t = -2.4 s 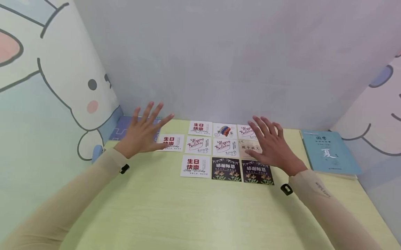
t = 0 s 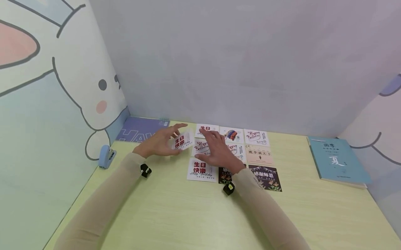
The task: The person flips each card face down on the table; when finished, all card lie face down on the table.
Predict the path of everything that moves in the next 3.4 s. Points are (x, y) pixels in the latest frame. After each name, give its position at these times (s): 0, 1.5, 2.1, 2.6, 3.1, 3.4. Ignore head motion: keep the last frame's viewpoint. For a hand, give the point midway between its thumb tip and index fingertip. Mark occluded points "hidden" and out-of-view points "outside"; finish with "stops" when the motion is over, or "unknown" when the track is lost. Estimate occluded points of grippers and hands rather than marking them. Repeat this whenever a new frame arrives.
left hand: (184, 139) (182, 140) (183, 144) (180, 144) (183, 142) (195, 133)
right hand: (197, 143) (193, 144) (193, 145) (202, 140) (208, 137) (212, 134)

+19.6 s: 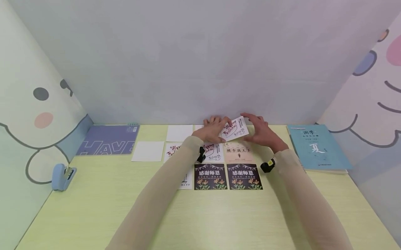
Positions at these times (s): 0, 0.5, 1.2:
left hand: (229, 134) (231, 134) (242, 123)

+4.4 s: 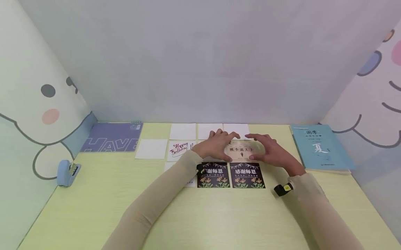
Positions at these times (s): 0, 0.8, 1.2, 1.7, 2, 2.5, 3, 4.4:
beige card with Chinese writing: (242, 151) (243, 149) (243, 149) (244, 147) (244, 147) (242, 138) (250, 140) (238, 148)
left hand: (237, 150) (238, 151) (237, 150) (246, 151) (248, 149) (251, 138) (249, 138) (233, 138)
right hand: (249, 148) (254, 148) (256, 148) (257, 145) (259, 143) (259, 140) (255, 144) (253, 146)

